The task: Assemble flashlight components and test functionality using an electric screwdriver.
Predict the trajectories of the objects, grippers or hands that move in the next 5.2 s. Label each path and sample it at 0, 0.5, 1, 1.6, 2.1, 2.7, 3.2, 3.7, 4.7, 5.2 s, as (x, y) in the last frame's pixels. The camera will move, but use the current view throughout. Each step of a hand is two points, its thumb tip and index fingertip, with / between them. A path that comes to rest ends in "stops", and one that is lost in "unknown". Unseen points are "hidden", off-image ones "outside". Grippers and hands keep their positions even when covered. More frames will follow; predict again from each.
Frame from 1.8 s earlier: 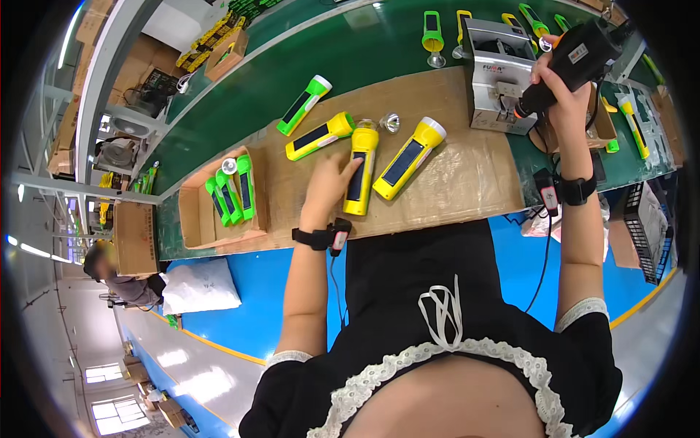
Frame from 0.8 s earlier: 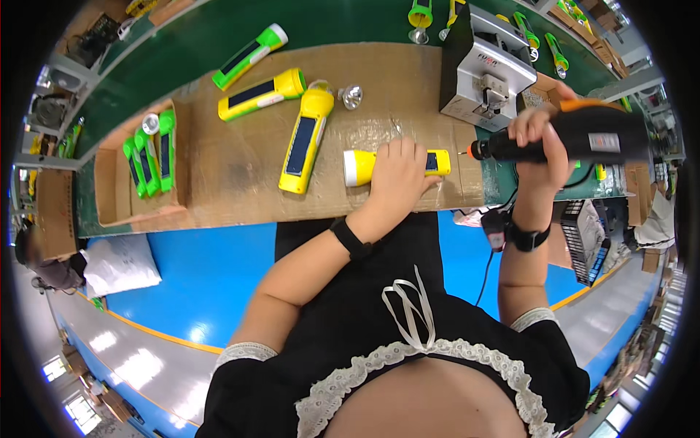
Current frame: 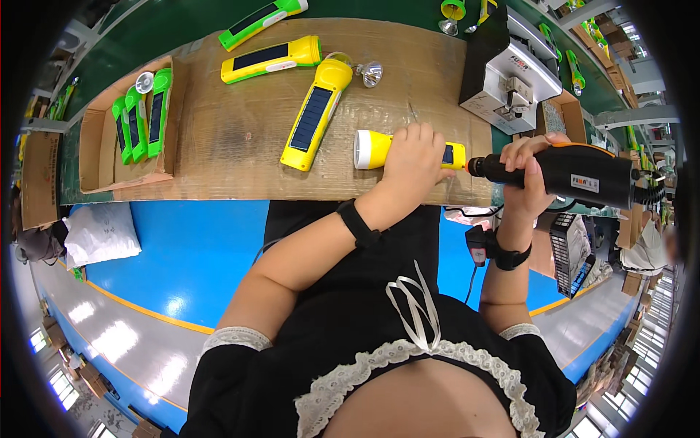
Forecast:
black electric screwdriver: (560, 172) (598, 171) (606, 114) (604, 143) (584, 137) (583, 141) (610, 116) (618, 143) (597, 190) (605, 203)
left hand: (446, 175)/(435, 146) (450, 175)/(442, 147) (454, 172)/(456, 148) (451, 177)/(455, 152) (452, 175)/(454, 150) (457, 171)/(450, 147) (455, 183)/(460, 157) (461, 182)/(463, 152) (463, 180)/(461, 163) (357, 135)/(352, 129)
right hand: (526, 156)/(548, 133) (585, 155)/(604, 124) (583, 87)/(601, 78) (561, 130)/(572, 95) (519, 126)/(537, 101) (530, 116)/(546, 89) (580, 82)/(595, 76) (587, 104)/(601, 93) (561, 162)/(578, 124) (558, 173)/(578, 138)

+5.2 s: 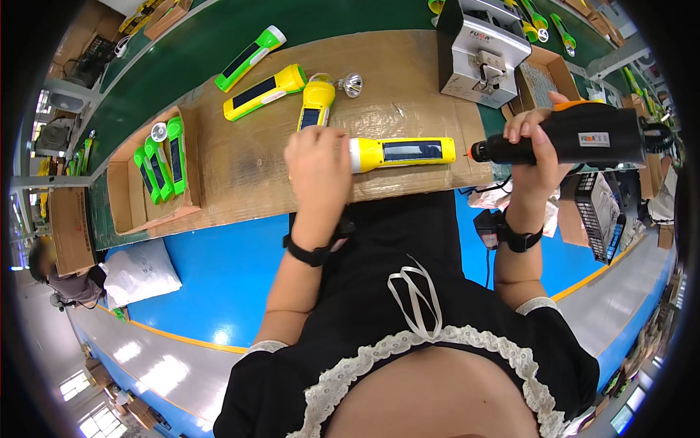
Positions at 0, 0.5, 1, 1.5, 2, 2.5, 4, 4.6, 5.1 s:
black electric screwdriver: (567, 139) (549, 143) (548, 151) (523, 113) (532, 134) (532, 134) (531, 144) (552, 137) (552, 137)
yellow solar flashlight with white rim: (400, 152) (402, 151) (388, 162) (308, 243) (304, 259) (341, 200) (419, 156) (362, 113) (373, 21)
left hand: (350, 141)/(344, 137) (360, 167)/(357, 131) (352, 148)/(341, 120) (223, 199)/(278, 144) (230, 245)/(269, 169) (336, 222)/(317, 173) (405, 180)/(392, 140) (351, 133)/(353, 70) (252, 69)/(239, 55)
right hand: (534, 129)/(548, 89) (510, 127)/(523, 92) (510, 130)/(527, 100) (487, 131)/(530, 105) (378, 298)/(359, 251) (362, 256)/(363, 227) (558, 165)/(568, 102) (381, 149)/(385, 92) (362, 41)/(368, 35)

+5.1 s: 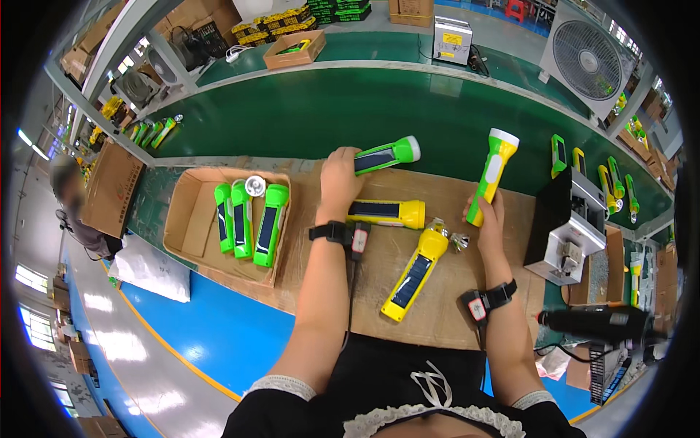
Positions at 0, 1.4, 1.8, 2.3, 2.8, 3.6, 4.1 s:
yellow solar flashlight with white rim: (491, 177) (501, 186) (502, 178) (506, 185) (344, 278) (255, 349) (264, 347)
green solar flashlight with yellow back and white rim: (381, 158) (350, 128) (351, 141) (166, 307) (167, 423) (229, 366) (230, 360)
left hand: (367, 172)/(360, 153) (339, 145)/(366, 136) (340, 137)/(361, 137) (174, 302)/(155, 286) outside/(151, 425) (216, 387)/(242, 376) (217, 382)/(237, 367)
right hand: (478, 196)/(481, 187) (477, 202)/(491, 193) (479, 194)/(491, 186) (500, 208)/(495, 182) (349, 324)/(361, 268) (275, 373)/(265, 351) (281, 374)/(275, 347)

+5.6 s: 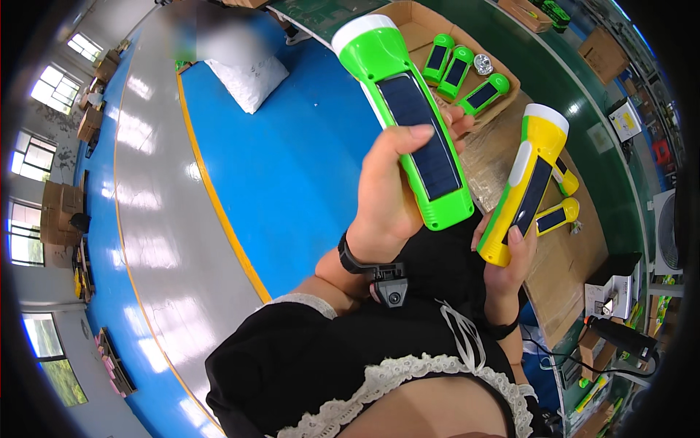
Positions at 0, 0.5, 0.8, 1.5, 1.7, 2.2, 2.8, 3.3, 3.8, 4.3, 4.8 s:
black electric screwdriver: (621, 336) (621, 336) (621, 336) (621, 336) (621, 336) (621, 336) (621, 336) (621, 336) (621, 336) (643, 335) (645, 317)
yellow solar flashlight with white rim: (525, 186) (553, 207) (571, 244) (582, 281) (587, 262) (611, 219) (624, 207) (630, 235) stops
green solar flashlight with yellow back and white rim: (407, 123) (506, 151) (522, 170) (558, 265) (583, 234) (611, 195) (610, 201) (626, 211) (626, 220) stops
yellow solar flashlight with loose reflector: (552, 219) (552, 219) (552, 219) (552, 219) (552, 219) (552, 219) (552, 219) (552, 219) (552, 239) (560, 250) (557, 252)
left hand: (418, 126)/(449, 111) (517, 200)/(496, 150) (532, 215)/(513, 162) (546, 261)/(572, 233) (563, 254)/(577, 218) (508, 198)/(508, 195) (503, 209)/(504, 207) (508, 210)/(510, 200) (525, 269)/(550, 255) (554, 280)/(570, 268) (551, 266)/(566, 250)
right hand: (517, 229)/(505, 199) (492, 246)/(533, 206) (501, 246)/(531, 226) (535, 251)/(556, 237) (546, 249)/(566, 237) (605, 202)/(602, 202) (613, 210)/(622, 222) (623, 207)/(626, 206) (588, 331)/(602, 349) (634, 315)/(639, 321) (638, 303)/(647, 299)

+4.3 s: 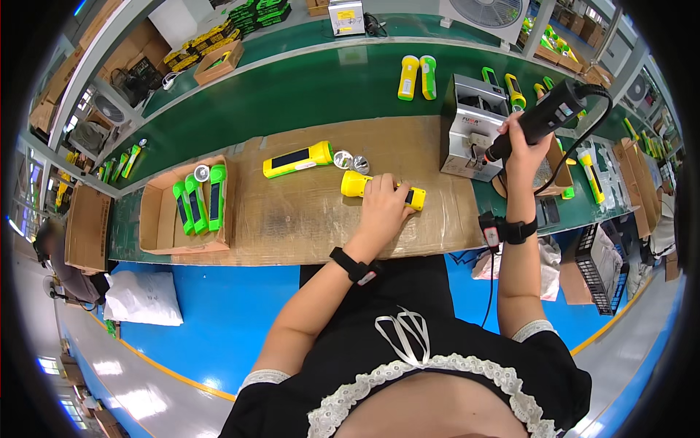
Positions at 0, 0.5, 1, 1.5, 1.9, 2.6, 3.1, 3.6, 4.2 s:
black electric screwdriver: (536, 122) (514, 108) (470, 178) (467, 182) (447, 183) (535, 151) (520, 111) (503, 169) (466, 137)
yellow solar flashlight with loose reflector: (383, 192) (385, 194) (382, 208) stops
left hand: (411, 212)/(408, 188) (394, 209)/(389, 184) (396, 220)/(388, 195) (398, 219)/(390, 196) (399, 219)/(390, 196) (393, 225)/(389, 210) (380, 239)/(375, 234) (379, 236)/(376, 230) (395, 234)/(393, 230)
right hand: (508, 121)/(522, 112) (496, 109)/(503, 88) (464, 179)/(484, 140) (464, 179)/(487, 142) (443, 181)/(464, 151) (522, 133)/(551, 113) (504, 106)/(519, 85) (488, 171)/(506, 135) (443, 149)/(453, 115)

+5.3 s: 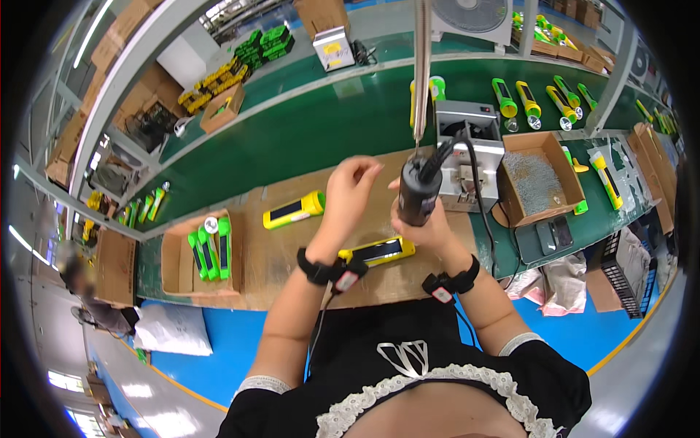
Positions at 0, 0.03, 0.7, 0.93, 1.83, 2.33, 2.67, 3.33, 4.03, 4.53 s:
black electric screwdriver: (418, 192) (420, 194) (431, 186) (453, 192) (504, 128) (419, 251) (406, 250) (405, 251) (416, 243) (420, 243)
left hand: (382, 173)/(381, 172) (386, 152)/(384, 152) (382, 206)/(380, 191) (383, 266)/(379, 239) (384, 273)/(374, 248) (382, 268)/(373, 246) (384, 268)/(374, 247) (391, 268)/(376, 246) (394, 270)/(375, 247) (390, 265)/(376, 245)
right hand: (395, 224)/(397, 183) (393, 227)/(395, 185) (401, 219)/(407, 190) (415, 217)/(429, 187) (473, 135)/(488, 99) (388, 264)/(411, 202) (378, 258)/(397, 206) (379, 261)/(402, 203) (388, 252)/(411, 197) (393, 250)/(419, 192)

